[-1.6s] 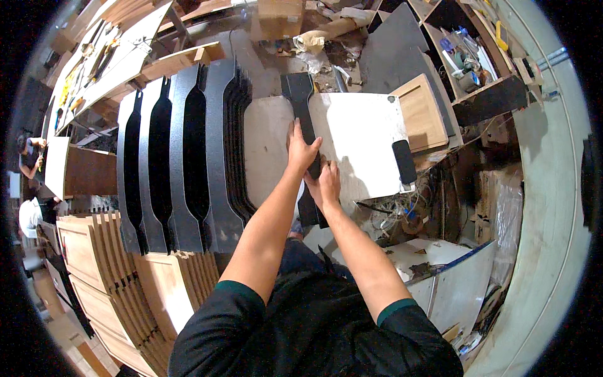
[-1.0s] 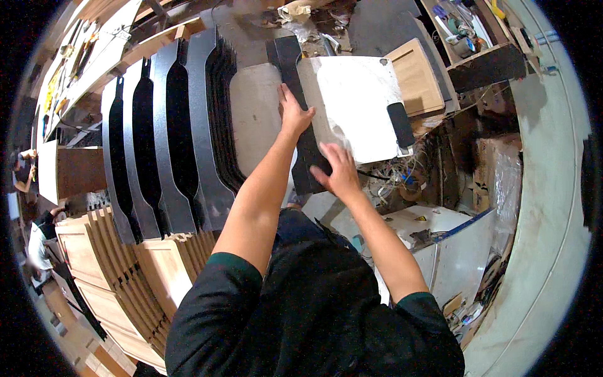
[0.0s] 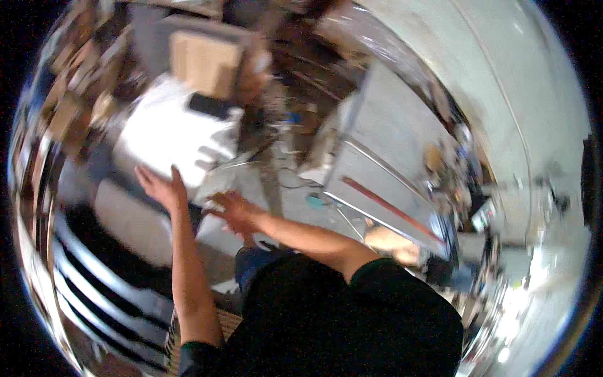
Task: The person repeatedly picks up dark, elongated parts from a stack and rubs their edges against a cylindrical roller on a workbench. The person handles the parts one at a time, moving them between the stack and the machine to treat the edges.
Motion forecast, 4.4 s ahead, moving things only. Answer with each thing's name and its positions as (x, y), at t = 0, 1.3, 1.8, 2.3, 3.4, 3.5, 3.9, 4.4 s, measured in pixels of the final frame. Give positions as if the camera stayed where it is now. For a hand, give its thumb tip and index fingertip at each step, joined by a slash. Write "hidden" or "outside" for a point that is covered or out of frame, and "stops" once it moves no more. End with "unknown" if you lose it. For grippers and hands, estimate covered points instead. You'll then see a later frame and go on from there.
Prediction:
black elongated panel with flared ends: hidden (447, 240) (447, 240) (447, 238) (418, 220) (416, 221) (422, 230) (421, 232)
left hand: (171, 166)/(141, 163) (387, 198)/(391, 181) (387, 199)/(391, 182) (390, 200)/(393, 183) (402, 199)/(399, 182) (400, 196)/(397, 179) (409, 206)/(407, 187) (408, 204)/(404, 187)
right hand: (224, 223)/(204, 209) (471, 209)/(479, 212) (473, 208)/(478, 212) (447, 237)/(454, 229) (412, 222)/(418, 211) (411, 222)/(418, 211) (418, 228)/(425, 220) (418, 223)/(426, 216)

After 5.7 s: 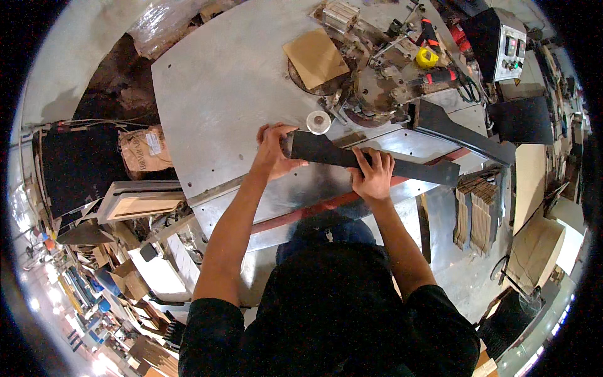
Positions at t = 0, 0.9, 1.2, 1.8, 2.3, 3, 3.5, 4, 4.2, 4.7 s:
black elongated panel with flared ends: (377, 164) (349, 156) (341, 153) (317, 152) (301, 146) (278, 142) (262, 150) (251, 152) (248, 155) (233, 165)
left hand: (303, 166)/(293, 133) (290, 150)/(291, 136) (282, 147)/(280, 132) (304, 154)/(302, 131) (285, 150)/(279, 128) (290, 153)/(283, 129) (269, 157)/(262, 133) (222, 163)/(215, 139) (220, 169)/(212, 145) (213, 193)/(200, 179)
right hand: (353, 166)/(355, 147) (331, 158)/(338, 141) (359, 164)/(360, 149) (330, 161)/(333, 147) (341, 161)/(347, 144) (354, 165)/(377, 145) (337, 172)/(354, 153) (327, 165)/(340, 147) (325, 162)/(337, 144) (306, 141)/(314, 121)

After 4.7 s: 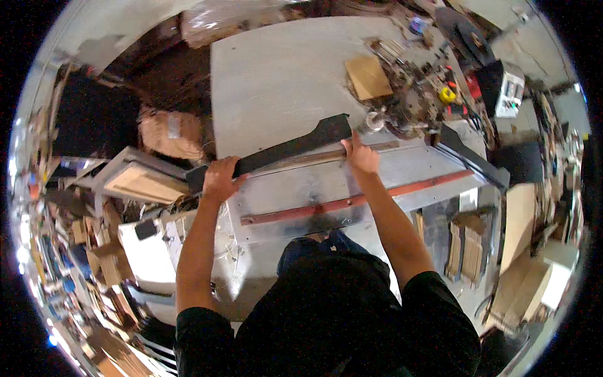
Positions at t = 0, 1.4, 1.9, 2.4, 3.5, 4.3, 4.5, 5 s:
black elongated panel with flared ends: (267, 156) (158, 300) (159, 297) (158, 295) hidden hidden hidden hidden
left hand: (246, 175)/(237, 159) (160, 287)/(159, 294) (160, 286)/(159, 288) (159, 286)/(158, 288) (384, 175)/(373, 155) (380, 181)/(374, 158) (380, 182)/(371, 159) (382, 175)/(377, 155)
right hand: (343, 146)/(352, 130) (218, 284)/(210, 276) (213, 270)/(208, 262) (213, 274)/(208, 265) (470, 129)/(476, 121) (488, 116)/(494, 106) (472, 147)/(477, 137) (463, 165)/(470, 149)

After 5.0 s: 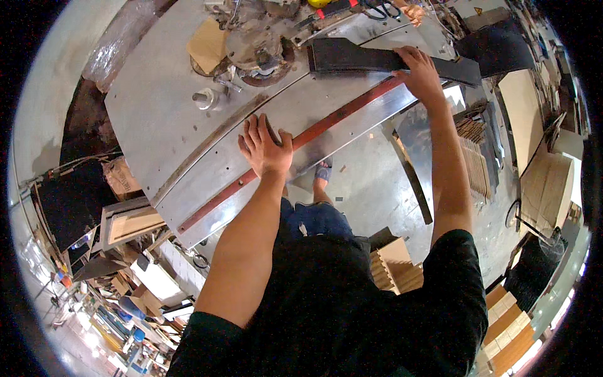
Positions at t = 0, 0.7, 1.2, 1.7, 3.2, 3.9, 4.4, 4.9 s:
black elongated panel with flared ends: (400, 61) (350, 119) (316, 122) (319, 120) (329, 111) (283, 118) (270, 115) (253, 119)
left hand: (280, 131)/(261, 114) (247, 133)/(235, 123) (252, 139)/(235, 127) (258, 136)/(237, 124) (259, 135)/(234, 124) (229, 144)/(208, 114) (231, 130)/(221, 110) (214, 131)/(207, 123)
right hand: (396, 71)/(395, 46) (337, 132)/(331, 108) (314, 132)/(311, 106) (313, 131)/(312, 107) (299, 125)/(293, 104) (273, 132)/(269, 112) (258, 127)/(259, 108) (277, 131)/(276, 114)

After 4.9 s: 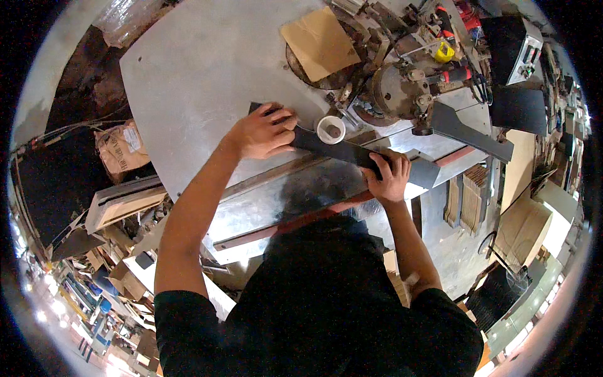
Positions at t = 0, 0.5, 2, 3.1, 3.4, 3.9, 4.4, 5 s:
black elongated panel with flared ends: (347, 152) (326, 146) (280, 138) (240, 161) (229, 163) (211, 231) (188, 305) (174, 324)
left hand: (290, 147)/(286, 136) (277, 146)/(276, 139) (286, 152)/(282, 128) (237, 170)/(227, 144) (229, 167)/(219, 144) (236, 209)/(213, 192) (196, 284)/(178, 281) (174, 312)/(168, 317)
right hand: (360, 166)/(370, 153) (345, 161)/(353, 150) (356, 161)/(381, 142) (323, 161)/(341, 140) (317, 156)/(335, 135) (298, 126)/(305, 105) (209, 272)/(185, 267) (191, 307)/(174, 302)

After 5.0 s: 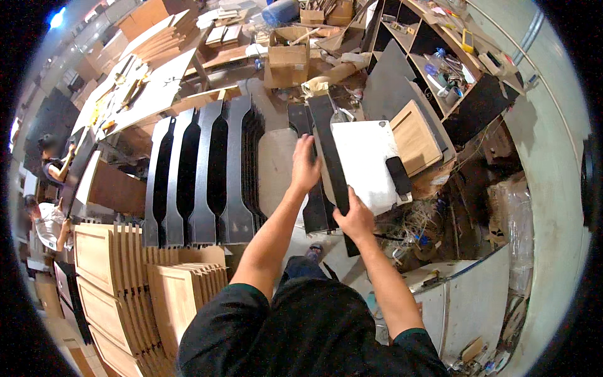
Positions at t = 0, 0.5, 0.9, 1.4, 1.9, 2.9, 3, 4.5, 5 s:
black elongated panel with flared ends: (334, 170) (319, 163) stops
left hand: (322, 159)/(316, 140) (327, 154)/(303, 139) (325, 155)/(302, 139) (326, 155)/(303, 137) (402, 198)/(396, 169) (425, 351)/(437, 340) (424, 351)/(437, 340) (421, 371)/(435, 357) (421, 373)/(436, 360)
right hand: (337, 210)/(353, 186) (314, 190)/(327, 173) (313, 189)/(327, 173) (313, 187)/(326, 174) (375, 262)/(388, 250) outside outside outside outside

